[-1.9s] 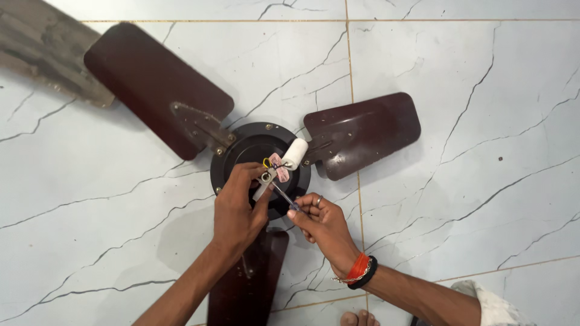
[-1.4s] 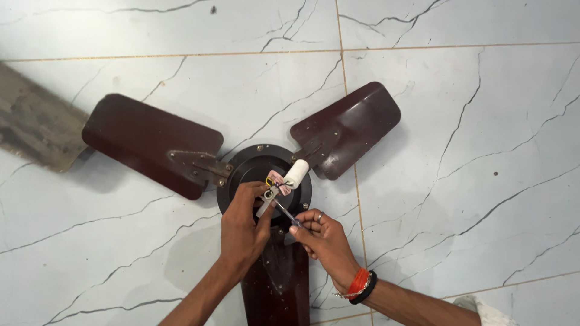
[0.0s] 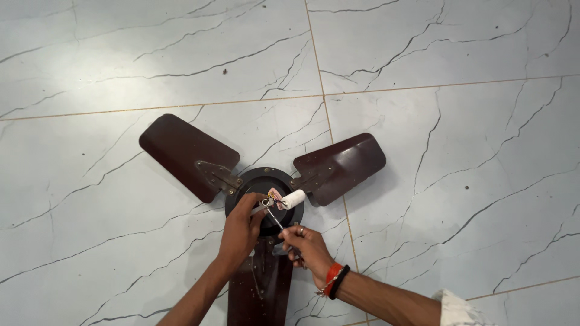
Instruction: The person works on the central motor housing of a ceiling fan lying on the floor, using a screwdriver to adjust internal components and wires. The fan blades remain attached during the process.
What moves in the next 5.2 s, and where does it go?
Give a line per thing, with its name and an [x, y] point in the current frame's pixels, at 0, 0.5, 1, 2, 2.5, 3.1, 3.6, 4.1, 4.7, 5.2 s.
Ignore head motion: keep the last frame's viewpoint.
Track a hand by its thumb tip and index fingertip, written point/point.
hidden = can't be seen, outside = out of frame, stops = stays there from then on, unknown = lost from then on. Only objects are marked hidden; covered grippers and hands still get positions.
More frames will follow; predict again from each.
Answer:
screwdriver: [282, 228] [282, 228] [280, 221] [281, 220] [282, 219] [291, 213] [290, 214] [284, 218] [279, 216] [278, 216]
left hand: [264, 210]/[262, 199] [269, 211]/[267, 195] [265, 207]/[265, 194] [265, 208]/[262, 194] [265, 207]/[261, 194] [262, 204]/[260, 179] [253, 202]/[270, 192] [245, 205]/[267, 194] [250, 200]/[267, 192] [252, 198]/[268, 191]
right hand: [284, 232]/[282, 242] [281, 233]/[284, 237] [279, 228]/[282, 232] [284, 224]/[279, 235] [279, 223]/[283, 228] [296, 217]/[288, 228] [291, 220]/[289, 220] [286, 226]/[286, 227] [282, 223]/[281, 225] [279, 224]/[279, 224]

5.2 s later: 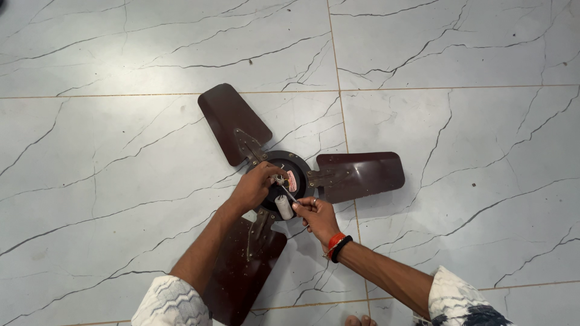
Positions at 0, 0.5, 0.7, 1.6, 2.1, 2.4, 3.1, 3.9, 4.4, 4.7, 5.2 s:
screwdriver: [294, 199] [294, 198] [295, 201] [295, 204] [295, 199] [294, 199] [294, 201] [293, 201] [293, 200] [321, 200] [307, 190]
left hand: [270, 180]/[285, 175] [272, 182]/[286, 176] [273, 183]/[286, 176] [265, 186]/[286, 175] [266, 186]/[287, 175] [272, 182]/[287, 174] [272, 181]/[286, 174] [269, 182]/[286, 174] [267, 182]/[286, 176] [265, 186]/[285, 176] [260, 190]/[286, 182]
right hand: [294, 206]/[294, 208] [298, 201]/[293, 210] [293, 211]/[297, 209] [300, 203]/[292, 217] [293, 207]/[298, 207] [294, 206]/[296, 209] [290, 208]/[294, 211] [296, 202]/[290, 212] [298, 204]/[295, 213] [320, 205]/[320, 209] [305, 200]/[306, 196]

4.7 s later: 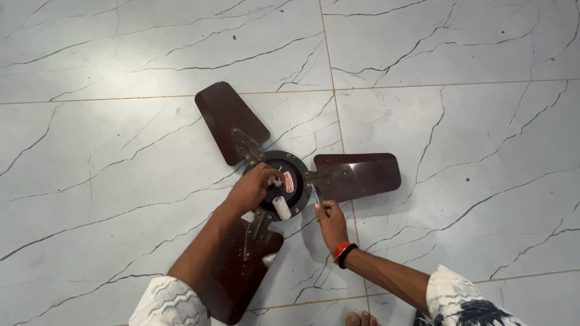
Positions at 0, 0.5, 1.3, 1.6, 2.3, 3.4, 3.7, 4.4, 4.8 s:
screwdriver: [318, 199] [304, 190] [293, 191] [298, 192] [314, 186] [320, 187] [315, 190] [319, 185] [318, 185]
left hand: [262, 186]/[282, 176] [258, 190]/[283, 182] [285, 202]/[266, 159] [286, 192]/[265, 161] [278, 200]/[269, 159] [276, 200]/[270, 171] [280, 204]/[268, 174] [280, 205]/[268, 170] [278, 204]/[269, 168]
right hand: [317, 204]/[317, 208] [302, 200]/[303, 196] [290, 202]/[291, 196] [294, 201]/[293, 198] [308, 191]/[308, 188] [318, 192]/[318, 179] [316, 197]/[312, 186] [316, 201]/[308, 198] [315, 203]/[307, 198]

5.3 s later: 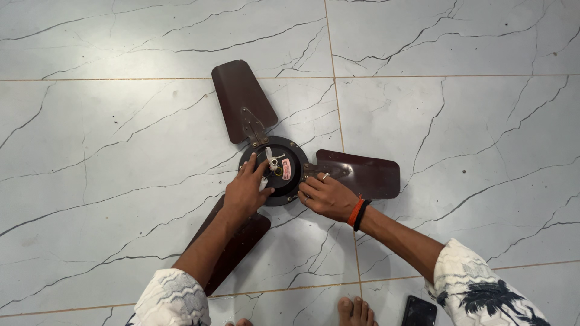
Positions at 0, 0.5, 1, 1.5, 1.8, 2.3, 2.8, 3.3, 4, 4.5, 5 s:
screwdriver: [313, 179] [302, 181] [288, 185] [297, 179] [315, 170] [311, 163] [284, 166] [302, 160] stops
white cylindrical capacitor: [263, 184] [264, 190] [280, 192] [288, 188] [296, 179] [296, 169] [277, 171] [286, 167] [284, 175] [288, 175] [286, 169]
left hand: [272, 193]/[268, 158] [259, 179]/[263, 171] [277, 186]/[263, 189] [262, 167]/[257, 137] [266, 166]/[268, 149] [267, 158]/[266, 154] [265, 160]/[267, 159] [272, 161]/[275, 166] [275, 165]/[277, 167] stops
right hand: [309, 197]/[303, 192] [315, 182]/[310, 177] [278, 204]/[286, 181] [294, 190]/[295, 182] [303, 173]/[304, 176] [291, 172]/[298, 161] [271, 181]/[280, 162] [278, 176]/[294, 159] [284, 171]/[289, 157] [292, 166]/[290, 171] [290, 160]/[289, 166]

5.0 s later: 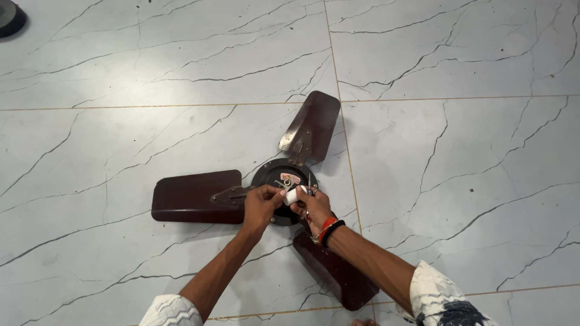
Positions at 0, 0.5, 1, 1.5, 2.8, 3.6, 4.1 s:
screwdriver: [310, 188] [311, 187] [308, 189] [308, 204] [308, 193] [310, 177] [315, 184]
left hand: [283, 192]/[283, 195] [287, 196]/[282, 192] [285, 196]/[280, 192] [282, 194]/[278, 190] [281, 201]/[276, 195] [289, 194]/[283, 179] [291, 199]/[284, 181]
right hand: [298, 187]/[297, 192] [298, 186]/[298, 189] [297, 186]/[296, 191] [299, 191]/[294, 199] [300, 193]/[294, 201] [306, 178]/[305, 188] [306, 182]/[303, 185]

